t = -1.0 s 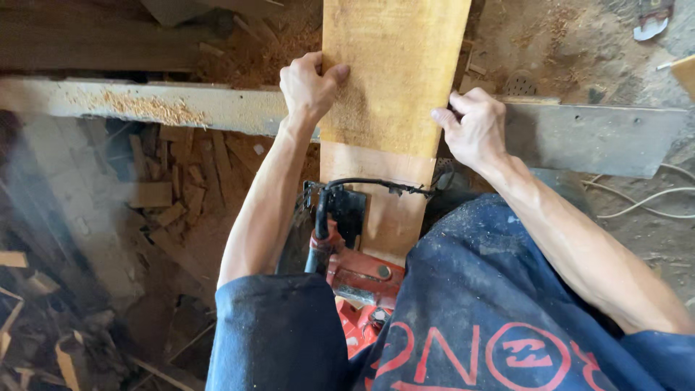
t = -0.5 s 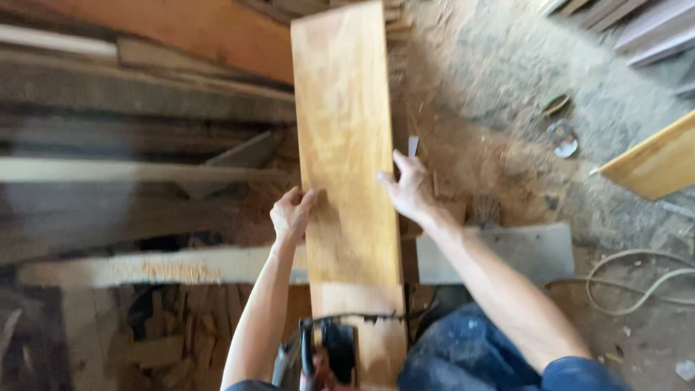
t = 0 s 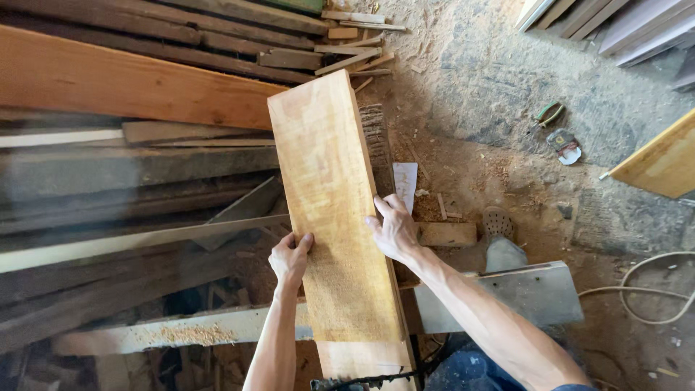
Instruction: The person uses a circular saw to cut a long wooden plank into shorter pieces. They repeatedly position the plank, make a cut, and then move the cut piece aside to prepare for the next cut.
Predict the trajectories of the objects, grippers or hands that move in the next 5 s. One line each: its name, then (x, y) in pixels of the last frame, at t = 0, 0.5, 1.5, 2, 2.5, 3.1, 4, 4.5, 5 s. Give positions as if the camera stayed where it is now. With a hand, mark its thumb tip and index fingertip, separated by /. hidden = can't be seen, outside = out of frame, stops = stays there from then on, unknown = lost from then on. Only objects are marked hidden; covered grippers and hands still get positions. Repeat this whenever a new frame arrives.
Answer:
short yellow wooden plank: (335, 206) (334, 209) (334, 207) (332, 211) (341, 227) (352, 250) (343, 241) (337, 225) (335, 195)
left hand: (310, 236)/(299, 233) (308, 236)/(295, 233) (322, 289)/(312, 282) (320, 292)/(312, 287) (322, 292)/(313, 288) (324, 294)/(317, 294) (329, 303)/(309, 297) (319, 279)/(305, 268) (328, 276)/(313, 271)
right hand: (369, 219)/(378, 199) (368, 222)/(375, 200) (408, 264)/(402, 254) (393, 301)/(401, 283) (395, 305)/(399, 291) (397, 308)/(400, 295) (394, 305)/(400, 292) (393, 306)/(403, 272) (403, 316)/(402, 280)

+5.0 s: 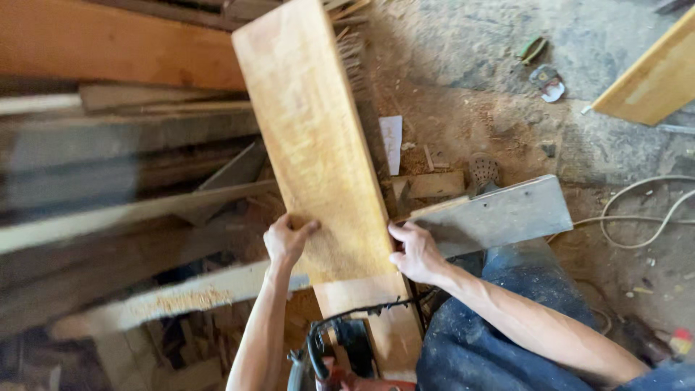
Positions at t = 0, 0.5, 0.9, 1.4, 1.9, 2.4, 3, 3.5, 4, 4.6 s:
short yellow wooden plank: (317, 141) (325, 130) (320, 133) (327, 153) (327, 151) (326, 158) (321, 154) (316, 161) (298, 245) (284, 263)
red and grey circular saw: (337, 369) (337, 369) (337, 369) (337, 369) (337, 369) (337, 369) (337, 369) (337, 369) (337, 369) outside
left hand: (317, 223)/(302, 221) (323, 199)/(281, 183) (317, 181)/(290, 179) (301, 151)/(287, 155) (301, 156)/(282, 156) (303, 158)/(285, 157) (322, 246)/(310, 243) (322, 248)/(309, 244) (290, 272)/(273, 272) (240, 354)/(224, 351)
right hand: (394, 254)/(390, 220) (385, 210)/(388, 180) (346, 107)/(357, 84) (345, 90)/(350, 72) (346, 95)/(352, 77) (349, 106)/(355, 88) (390, 252)/(396, 233) (390, 249)/(397, 232) (359, 333)/(355, 319) outside

